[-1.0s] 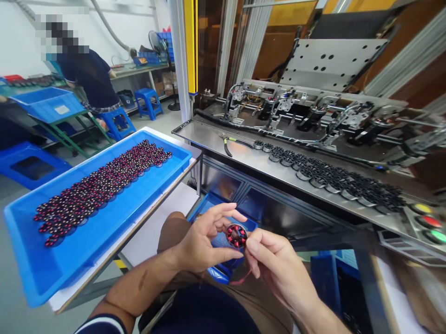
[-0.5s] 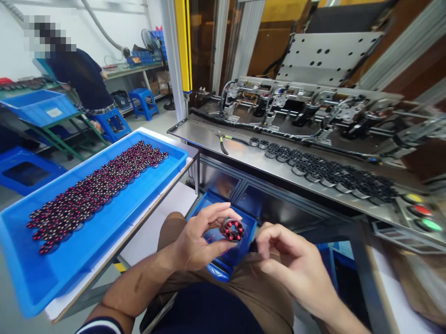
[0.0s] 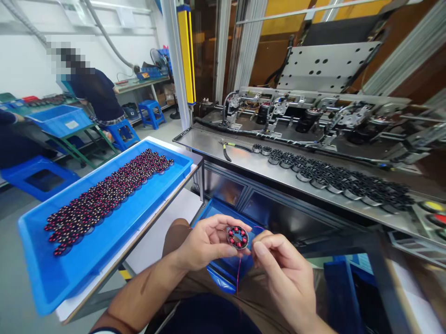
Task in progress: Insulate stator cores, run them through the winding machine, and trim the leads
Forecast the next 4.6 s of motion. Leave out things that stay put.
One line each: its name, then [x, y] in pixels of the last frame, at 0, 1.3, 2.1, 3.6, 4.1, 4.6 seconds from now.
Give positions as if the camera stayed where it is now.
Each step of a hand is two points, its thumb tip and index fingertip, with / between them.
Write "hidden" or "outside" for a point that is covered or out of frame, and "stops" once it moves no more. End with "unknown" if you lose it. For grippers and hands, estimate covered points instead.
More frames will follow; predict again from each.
red-wound stator: [238, 238] [230, 243] [229, 239] [242, 264] [243, 255] [244, 250]
left hand: [239, 255]/[241, 226] [239, 252]/[239, 231] [237, 250]/[238, 228] [251, 291]/[255, 251] [256, 282]/[253, 241] [257, 277]/[241, 233]
right hand: [257, 241]/[257, 256] [243, 239]/[242, 248] [247, 244]/[246, 252] [251, 286]/[245, 256] [260, 263]/[246, 266] [259, 256]/[253, 259]

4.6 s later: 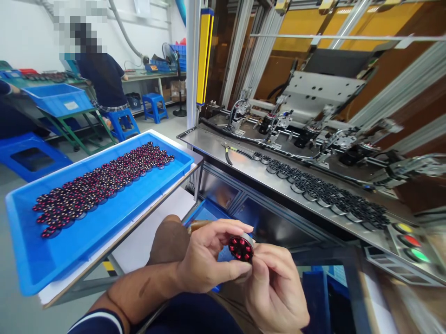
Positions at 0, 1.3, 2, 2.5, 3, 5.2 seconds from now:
red-wound stator: [241, 248] [237, 242] [239, 249] [238, 251] [239, 246] [221, 233]
left hand: [252, 272]/[241, 231] [234, 253]/[233, 236] [245, 268]/[239, 238] [239, 266]/[240, 240] [236, 265]/[233, 250] [215, 266]/[222, 222]
right hand: [255, 254]/[249, 256] [253, 247]/[247, 254] [244, 240]/[240, 252] [247, 240]/[243, 257] [253, 243]/[247, 258] [247, 242]/[236, 249]

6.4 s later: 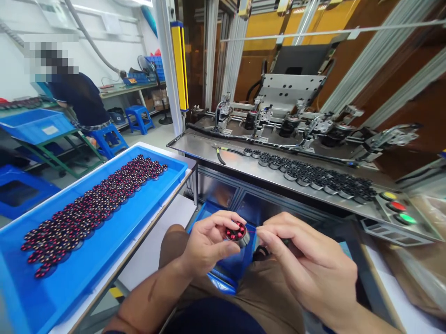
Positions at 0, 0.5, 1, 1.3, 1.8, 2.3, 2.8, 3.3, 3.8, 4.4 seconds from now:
red-wound stator: [238, 234] [237, 230] [253, 243] [246, 241] [240, 235] [241, 249] [237, 241] [232, 241] [229, 238] [228, 237]
left hand: [239, 251]/[235, 231] [233, 239]/[233, 218] [255, 258]/[245, 225] [262, 263]/[252, 228] [249, 247]/[249, 226] [247, 258]/[250, 238] [240, 246]/[244, 234] [240, 253]/[238, 230] [236, 252]/[232, 224] [228, 254]/[232, 232]
right hand: [261, 228]/[256, 242] [252, 238]/[240, 254] [252, 247]/[255, 231] [262, 257]/[255, 237] [250, 250]/[257, 250] [269, 230]/[269, 240] [250, 243]/[246, 249] [255, 248]/[255, 244] [251, 240]/[247, 244] [242, 230]/[238, 241]

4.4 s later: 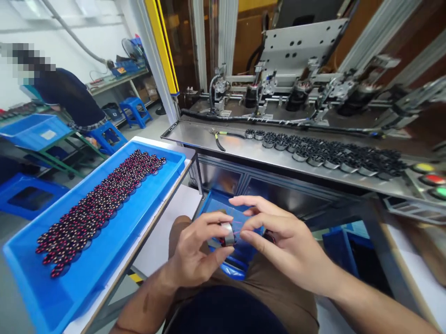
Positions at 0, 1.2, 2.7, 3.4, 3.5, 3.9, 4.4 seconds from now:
red-wound stator: [227, 235] [184, 229] [235, 231] [238, 235] [238, 236] [238, 242] [242, 249]
green-handled wire cutters: [220, 135] [237, 127] [257, 265] [260, 264] [259, 264] [262, 264] [260, 268]
left hand: [230, 252]/[230, 231] [188, 232]/[186, 224] [241, 242]/[241, 232] [243, 250]/[244, 240] [243, 251]/[244, 240] [247, 260]/[242, 227] [250, 266]/[249, 237]
right hand: [242, 227]/[239, 239] [231, 117]/[229, 128] [255, 274]/[247, 242] [260, 274]/[250, 242] [262, 274]/[253, 243] [262, 271]/[251, 239] [262, 276]/[249, 243]

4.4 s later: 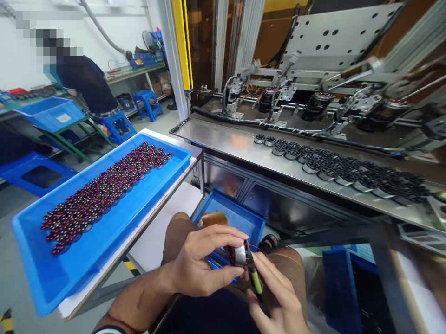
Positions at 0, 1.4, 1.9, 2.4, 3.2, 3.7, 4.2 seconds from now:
red-wound stator: [238, 254] [234, 246] [234, 248] [231, 245] [215, 232] [221, 237] [138, 193]
green-handled wire cutters: [254, 276] hidden hidden [262, 280] [259, 265] [240, 187] [228, 136]
left hand: [245, 273]/[248, 243] [230, 250]/[235, 235] [229, 251]/[232, 234] [228, 248]/[233, 230] [210, 239]/[213, 202] [213, 250]/[216, 202] [145, 199]/[140, 184]

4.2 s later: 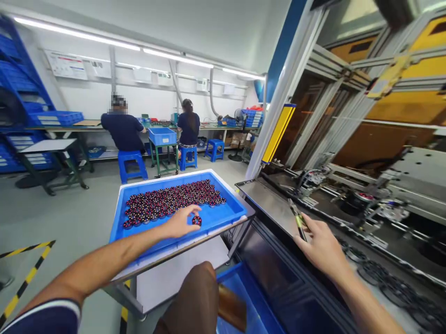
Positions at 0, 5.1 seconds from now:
green-handled wire cutters: [299, 220] [280, 208]

